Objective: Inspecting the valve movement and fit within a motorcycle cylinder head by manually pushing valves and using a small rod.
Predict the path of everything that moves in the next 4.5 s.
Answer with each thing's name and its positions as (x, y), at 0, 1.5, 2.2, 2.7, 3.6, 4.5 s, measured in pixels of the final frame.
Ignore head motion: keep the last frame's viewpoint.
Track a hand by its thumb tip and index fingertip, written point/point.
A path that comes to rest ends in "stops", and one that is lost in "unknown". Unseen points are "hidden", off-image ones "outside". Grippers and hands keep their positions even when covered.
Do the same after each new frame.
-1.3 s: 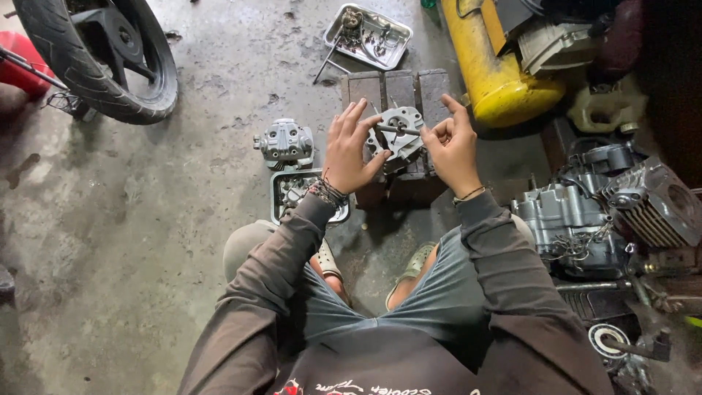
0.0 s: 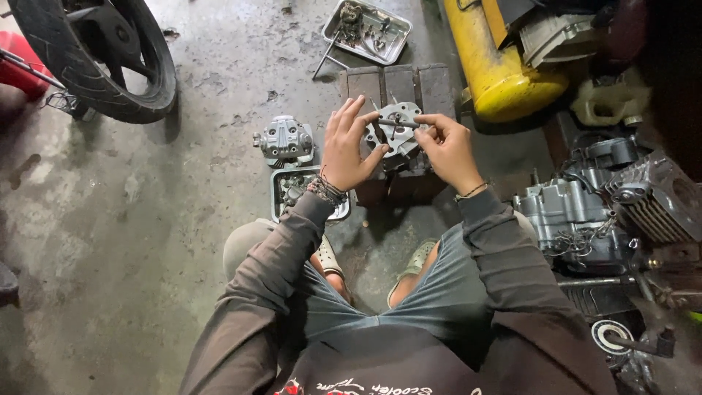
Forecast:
left hand: (388, 147)/(379, 114) (387, 146)/(378, 115) (388, 147)/(377, 115) (384, 144)/(376, 110) (386, 147)/(380, 116) (393, 152)/(390, 130)
right hand: (417, 130)/(414, 119) (421, 132)/(415, 123) (421, 132)/(416, 122) (423, 124)/(422, 133) (420, 127)/(418, 142) (412, 134)/(416, 100)

